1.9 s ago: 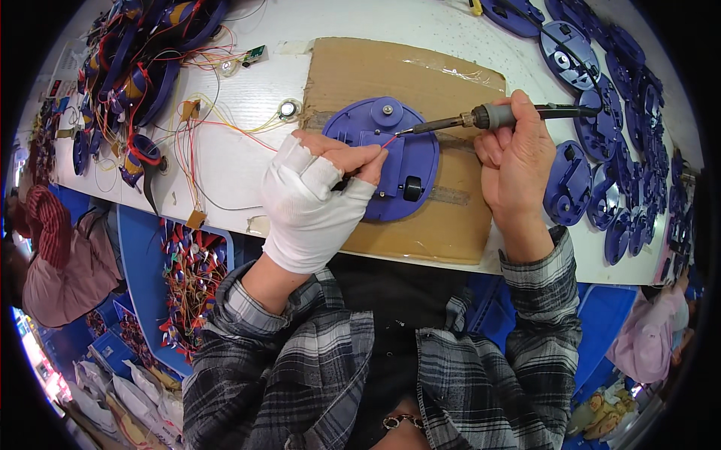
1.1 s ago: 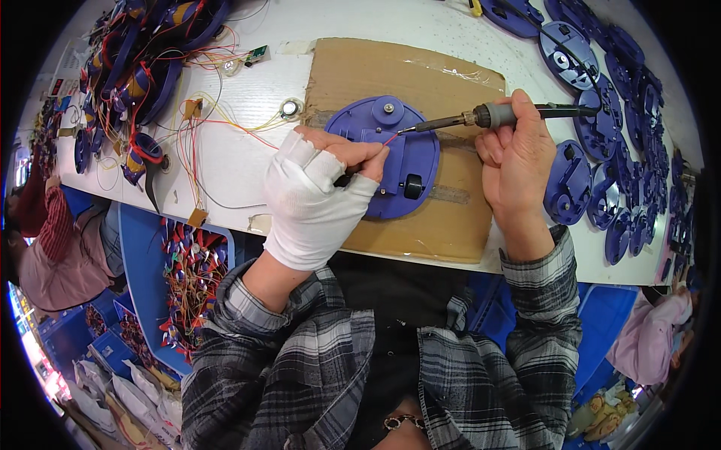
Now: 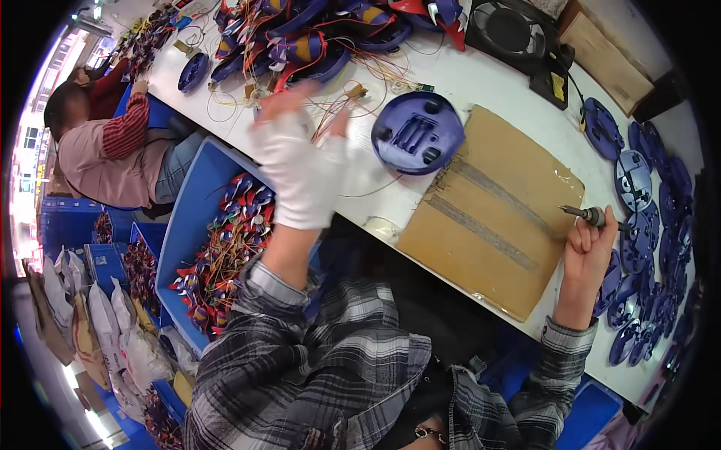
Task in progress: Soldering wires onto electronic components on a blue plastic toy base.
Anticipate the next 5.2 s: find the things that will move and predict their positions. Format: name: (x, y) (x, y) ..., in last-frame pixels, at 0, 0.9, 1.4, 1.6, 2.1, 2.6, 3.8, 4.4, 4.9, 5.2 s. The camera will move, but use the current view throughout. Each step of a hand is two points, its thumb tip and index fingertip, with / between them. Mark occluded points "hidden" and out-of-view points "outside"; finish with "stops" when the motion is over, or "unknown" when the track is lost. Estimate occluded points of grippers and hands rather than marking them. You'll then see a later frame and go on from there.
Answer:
soldering iron with grey grip: (594, 216) (593, 218) (591, 210) (630, 186) (630, 218) (602, 216) (605, 210) (606, 209) (599, 205) (593, 207)
blue plastic toy base: (417, 133) (376, 82) (367, 74) stops
blue plastic toy base: (608, 281) (608, 281) (608, 281) (608, 281) (521, 187) (510, 248) (503, 235) stops
purple and red wired toy shell: (282, 107) (356, 79) (346, 62) stops
purple and red wired toy shell: hidden hidden hidden hidden hidden hidden hidden (190, 284) (106, 283) (92, 184)
left hand: (344, 116)/(306, 86) (382, 113)/(359, 52) (395, 87)/(374, 35) (568, 280)/(587, 244) (521, 244)/(535, 173) (494, 288)/(539, 229) (194, 265)/(192, 265) (210, 287)/(198, 284) (78, 265)/(100, 238) (34, 188)/(105, 47)
right hand: (610, 209)/(599, 214) (609, 209)/(599, 213) (610, 200)/(598, 209) (643, 180)/(633, 192) (646, 208)/(636, 225) (618, 207)/(608, 218) (612, 197)/(604, 209) (612, 199)/(607, 214) (609, 199)/(602, 209) (607, 198)/(598, 209)

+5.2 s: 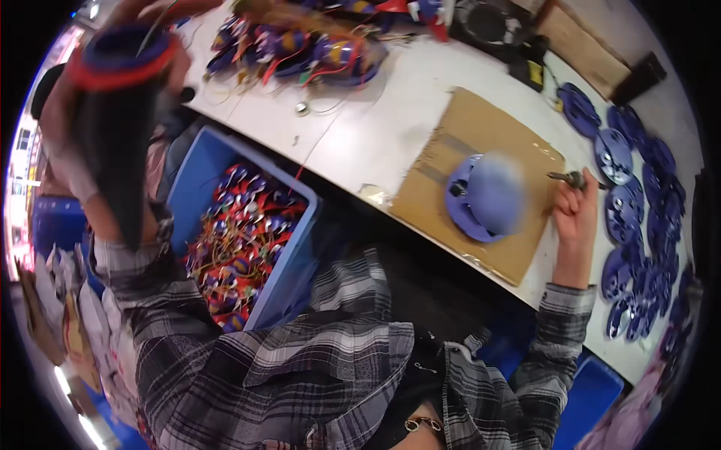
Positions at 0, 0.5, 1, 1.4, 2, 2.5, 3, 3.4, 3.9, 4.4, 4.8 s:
soldering iron with grey grip: (575, 180) (585, 183) (588, 187) (577, 189) (560, 190) stops
purple and red wired toy shell: (122, 112) (294, 72) (295, 93) stops
thin red wire: hidden (516, 129) (479, 95) (520, 111) (457, 128) (459, 129) (460, 129) (461, 128) (465, 130) stops
left hand: (90, 71)/outside (321, 105)/(331, 75) (535, 141)/(541, 132) (527, 117)/(522, 112) (488, 193)/(491, 190) (485, 194)/(492, 190) unknown
right hand: (588, 171)/(580, 181) (599, 173)/(592, 183) (602, 175)/(594, 184) (595, 177)/(583, 185) (580, 178)/(566, 184) stops

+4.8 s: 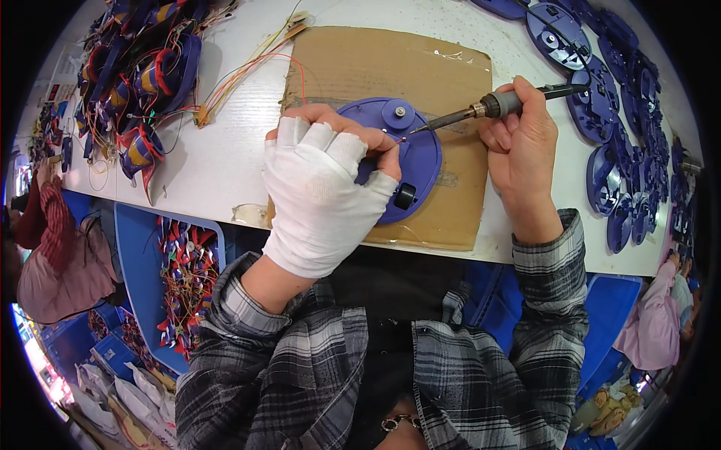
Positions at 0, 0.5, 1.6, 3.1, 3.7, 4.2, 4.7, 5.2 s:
soldering iron with grey grip: (501, 103) (507, 101) (463, 135) (460, 134) (472, 127) (496, 110) (544, 105) (525, 104)
blue plastic toy base: (390, 159) (390, 159) (390, 159) (390, 159) (390, 159) (377, 161) (290, 89) (247, 107)
purple and red wired toy shell: (140, 150) (140, 150) (140, 150) (140, 150) (140, 150) (140, 150) (140, 150) (126, 165)
thin red wire: (304, 87) (321, 102) (321, 102) (321, 102) (321, 102) (321, 102) hidden hidden
thin black wire: hidden hidden (249, 146) (254, 142) (255, 142) (270, 146) (286, 150) (301, 154)
left hand: (381, 153)/(381, 147) outside (323, 205)/(318, 191) (334, 199)/(336, 204) (337, 203)/(337, 204) (358, 208)/(345, 173) (262, 115)/(225, 72) (165, 147)/(106, 156)
right hand: (522, 82)/(505, 94) (528, 77)/(509, 89) (493, 96)/(472, 116) (491, 100)/(466, 120) (503, 96)/(479, 113) (528, 84)/(506, 98) (558, 84)/(550, 97) (545, 83)/(534, 94)

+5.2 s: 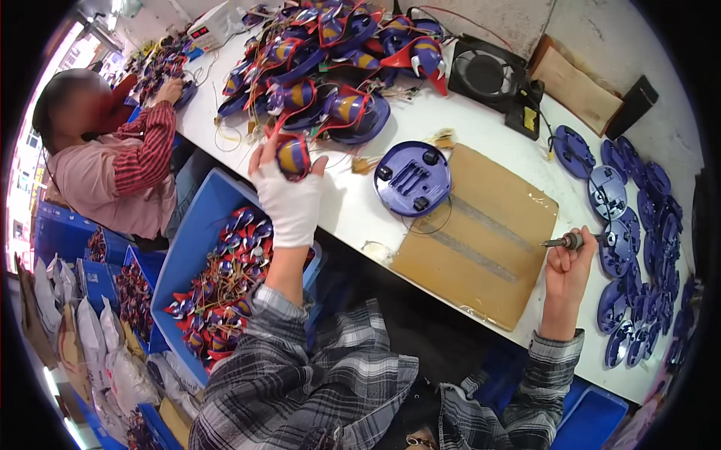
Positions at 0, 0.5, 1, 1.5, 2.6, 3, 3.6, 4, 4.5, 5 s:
soldering iron with grey grip: (571, 241) (567, 240) (567, 242) (563, 240) (562, 239) (566, 239) (564, 242) (543, 232) (541, 204) (541, 195)
blue plastic toy base: (412, 179) (432, 160) (398, 121) (383, 112) (385, 110) (383, 107) (376, 110) stops
purple and red wired toy shell: (292, 154) (429, 137) (394, 109) (371, 98) (374, 94) (374, 92) (363, 94) stops
left hand: (331, 165)/(282, 133) (442, 188)/(443, 131) (408, 140)/(397, 89) (345, 113)/(283, 75) (394, 136)/(369, 75) (388, 135)/(366, 78) (325, 111)/(262, 93) (269, 112)/(238, 108) (565, 281)/(587, 255) (613, 324)/(631, 284)
right hand: (587, 228)/(578, 234) (583, 226)/(575, 234) (582, 228)/(573, 236) (579, 226)/(570, 234) (574, 223)/(568, 235) (577, 226)/(570, 236) (575, 226)/(568, 237) (555, 217)/(548, 229) (555, 199)/(545, 208) (552, 185)/(540, 195)

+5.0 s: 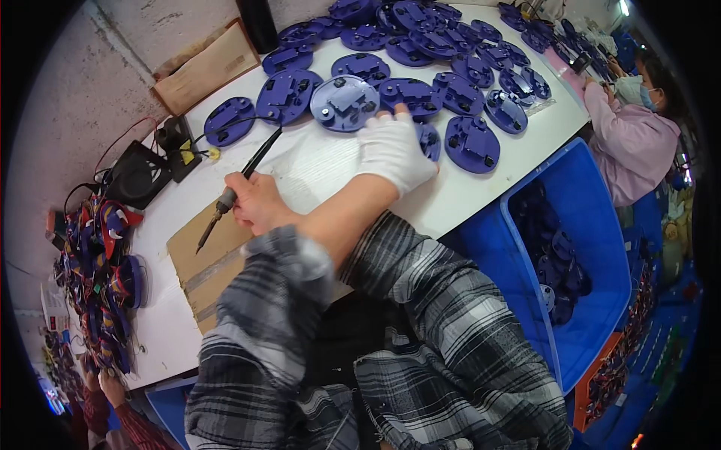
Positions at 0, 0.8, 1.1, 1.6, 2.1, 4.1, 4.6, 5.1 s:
soldering iron with grey grip: (229, 198) (257, 170) (257, 176) (264, 169) (287, 141) (272, 175) (267, 187) (258, 202)
blue plastic toy base: (420, 142) (231, 282) stops
left hand: (429, 153)/(395, 111) (271, 310)/(204, 278) (252, 317)/(216, 270) (253, 310)/(215, 265) outside (130, 351)/(100, 327) (178, 279)/(177, 285) (179, 285)/(178, 288)
right hand: (225, 183)/(229, 198) (260, 147)/(265, 163) (253, 158)/(261, 170) (257, 151)/(264, 164) (280, 131)/(290, 140) (268, 156)/(272, 168) (262, 168)/(264, 182) (253, 179)/(255, 195)

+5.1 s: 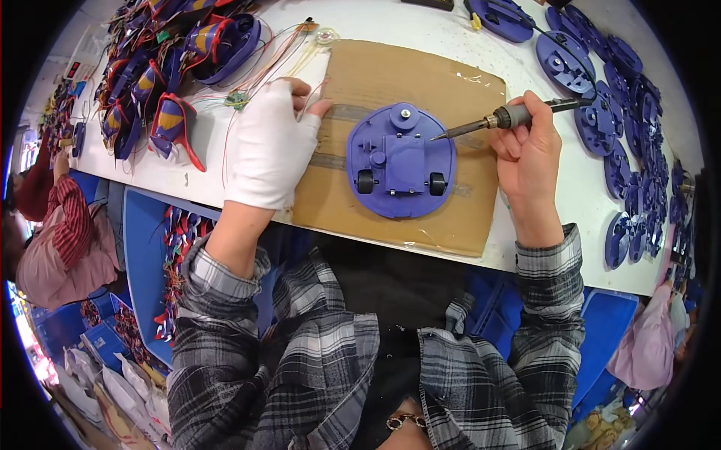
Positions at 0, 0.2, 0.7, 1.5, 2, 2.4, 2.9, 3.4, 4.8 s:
thin red wire: (226, 157) (258, 203) (245, 153) (249, 154) (248, 155) (248, 155) (248, 155) (232, 165) (238, 180)
left hand: (310, 95)/(300, 97) (313, 96)/(306, 96) (388, 151)/(385, 144) (391, 157)/(396, 153) (390, 157)/(395, 153) unknown

